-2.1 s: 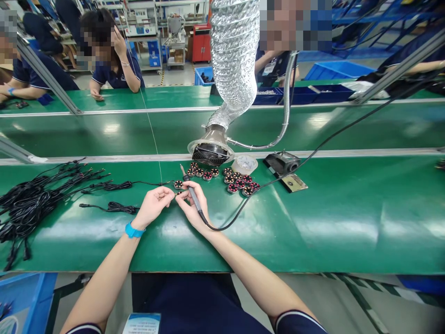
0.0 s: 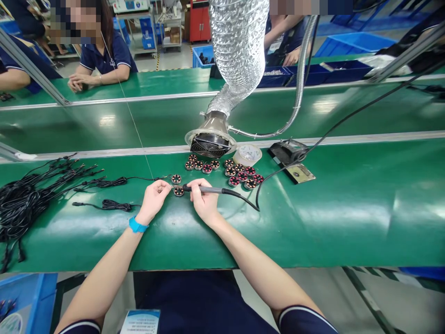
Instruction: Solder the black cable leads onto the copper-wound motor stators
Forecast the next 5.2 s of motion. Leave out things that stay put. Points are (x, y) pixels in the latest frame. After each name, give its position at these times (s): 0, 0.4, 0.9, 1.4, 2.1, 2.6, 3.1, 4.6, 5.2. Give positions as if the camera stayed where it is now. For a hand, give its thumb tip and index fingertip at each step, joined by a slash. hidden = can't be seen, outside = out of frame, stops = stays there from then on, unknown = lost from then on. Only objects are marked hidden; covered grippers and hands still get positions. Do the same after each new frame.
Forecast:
grey soldering iron: (203, 189) (203, 189) (205, 188) (204, 188) (207, 188) (199, 190) (184, 190) (195, 189) (205, 197)
left hand: (173, 185)/(171, 190) (172, 186)/(171, 190) (173, 185)/(171, 190) (173, 186)/(171, 190) (172, 185)/(171, 190) (172, 186)/(171, 190) (173, 190)/(173, 193) (174, 194)/(171, 197) (175, 194)/(173, 198)
right hand: (194, 183)/(188, 187) (194, 183)/(188, 187) (196, 181)/(190, 186) (195, 181)/(189, 187) (198, 180)/(192, 185) (188, 182)/(183, 181) (178, 189)/(172, 178) (188, 186)/(185, 179) (194, 192)/(189, 196)

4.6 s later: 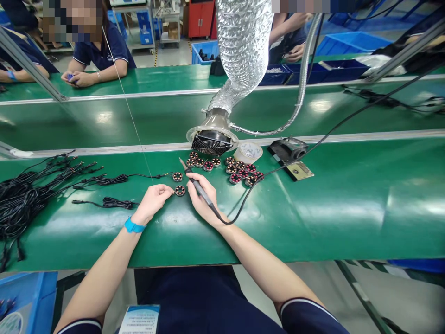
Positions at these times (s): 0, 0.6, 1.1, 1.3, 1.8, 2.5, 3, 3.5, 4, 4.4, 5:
grey soldering iron: (197, 186) (208, 194) (207, 193) (207, 192) (211, 190) (202, 189) (192, 187) (183, 190) (185, 191) (184, 192) (187, 189)
right hand: (191, 183)/(187, 176) (197, 189)/(191, 193) (197, 188)/(191, 192) (197, 188)/(191, 192) (202, 185)/(195, 190) (193, 183)/(188, 181) (185, 187)/(180, 177) (179, 191)/(172, 181) (180, 192)/(174, 181) (181, 194)/(173, 182) (182, 190)/(176, 178)

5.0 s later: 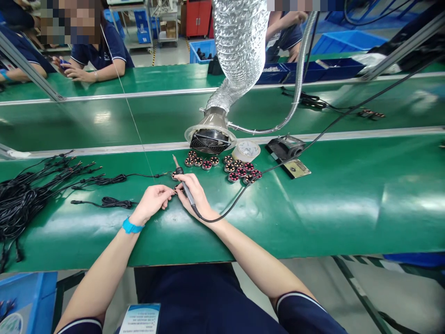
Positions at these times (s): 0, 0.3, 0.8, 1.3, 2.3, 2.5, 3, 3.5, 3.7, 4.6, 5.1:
grey soldering iron: (186, 187) (193, 187) (209, 203) (207, 202) (207, 198) (198, 193) (185, 188) (194, 188) stops
thin solder wire: (137, 130) (137, 128) (138, 130) (138, 131) (139, 131) (139, 131) (134, 124) (152, 120) (154, 120) (162, 122) (147, 115)
left hand: (176, 190)/(171, 198) (176, 192)/(174, 196) (177, 193)/(175, 197) (177, 193)/(176, 197) (177, 193)/(176, 198) (177, 193)/(176, 197) (176, 192)/(174, 196) (177, 193)/(179, 194) (178, 195)/(181, 195) (174, 195)/(178, 192) (172, 191)/(171, 193)
right hand: (181, 189)/(175, 177) (186, 188)/(181, 178) (203, 192)/(192, 203) (201, 192)/(190, 203) (200, 186)/(189, 192) (190, 186)/(183, 182) (181, 195)/(174, 177) (186, 189)/(182, 179) (186, 189)/(183, 180) (185, 189)/(185, 179) (185, 188)/(185, 177)

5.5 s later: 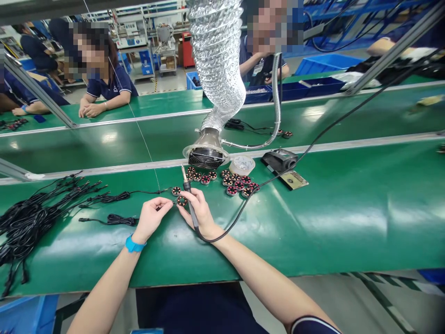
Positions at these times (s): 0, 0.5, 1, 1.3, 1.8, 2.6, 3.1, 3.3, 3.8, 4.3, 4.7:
grey soldering iron: (191, 201) (186, 201) (184, 204) (182, 207) (188, 202) (201, 198) (199, 202) (199, 200) (197, 202) (194, 204) (193, 205)
thin solder wire: (144, 139) (133, 144) (131, 144) (131, 144) (129, 143) (157, 138) (156, 134) (161, 132) (134, 140) (132, 160) hidden
copper-wound motor stator: (182, 200) (184, 204) (185, 208) (182, 208) (184, 210) (187, 206) (169, 153) (172, 143) (106, 165) stops
copper-wound motor stator: (176, 191) (176, 191) (176, 191) (176, 191) (176, 191) (179, 192) (167, 151) (171, 142) (102, 162) stops
bundled black cable: (119, 220) (121, 220) (122, 222) (121, 223) (121, 224) (119, 226) (123, 194) (127, 194) (136, 194) (134, 191) (85, 136)
bundled black cable: (115, 198) (115, 198) (115, 198) (115, 198) (115, 198) (113, 200) (111, 196) (125, 185) (130, 180) (142, 184) (97, 133)
left hand: (174, 203)/(172, 205) (176, 204)/(174, 207) (177, 205)/(174, 209) (179, 206)/(173, 214) (178, 203)/(175, 209) (183, 208)/(185, 193) (170, 162)/(168, 156) (175, 152)/(172, 147) (150, 161)/(138, 161) (139, 195)/(133, 193) (104, 146)/(92, 138)
right hand: (182, 205)/(180, 192) (180, 209)/(177, 193) (177, 212)/(174, 196) (179, 209)/(171, 200) (183, 205)/(178, 196) (197, 194)/(192, 187) (196, 197)/(189, 189) (196, 196)/(189, 189) (194, 199)/(187, 191) (190, 199)/(183, 192) (190, 199)/(183, 193)

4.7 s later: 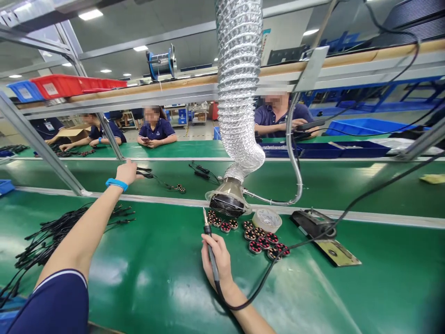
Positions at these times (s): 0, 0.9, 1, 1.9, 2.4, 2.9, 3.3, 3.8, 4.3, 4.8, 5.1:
grey soldering iron: (211, 250) (206, 256) (207, 255) (205, 256) (213, 251) (210, 241) (206, 238) (210, 244) stops
thin solder wire: hidden hidden hidden (112, 200) (155, 194) (163, 193) (167, 191) (177, 190) (182, 185) (176, 178) (180, 177)
bundled black cable: (139, 173) (120, 199) stops
bundled black cable: (144, 170) (126, 190) stops
pair of bundled black cables: hidden hidden hidden (80, 252) (122, 262) (120, 260) (125, 262) stops
left hand: (144, 178)/(137, 171) (99, 228)/(100, 231) (100, 228)/(100, 230) (102, 234)/(96, 241) (153, 254)/(149, 253) (165, 265)/(160, 262) (175, 236)/(176, 244) (188, 230)/(188, 233) (196, 242)/(197, 245) (199, 246)/(197, 249) (195, 239)/(199, 240)
right hand: (207, 243)/(202, 235) (200, 249)/(195, 241) (201, 248)/(196, 241) (197, 250)/(193, 242) (207, 242)/(202, 234) (209, 239)/(201, 228) (205, 240)/(198, 232) (200, 253)/(199, 234) (202, 250)/(200, 233) stops

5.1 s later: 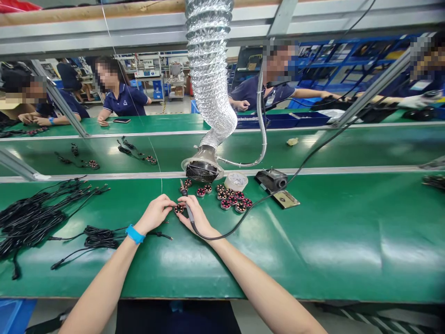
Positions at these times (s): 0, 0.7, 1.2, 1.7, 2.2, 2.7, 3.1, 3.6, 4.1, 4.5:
thin solder wire: (153, 147) (158, 147) (149, 149) (149, 149) (149, 149) (148, 150) (146, 150) (145, 151) (148, 151) (156, 152)

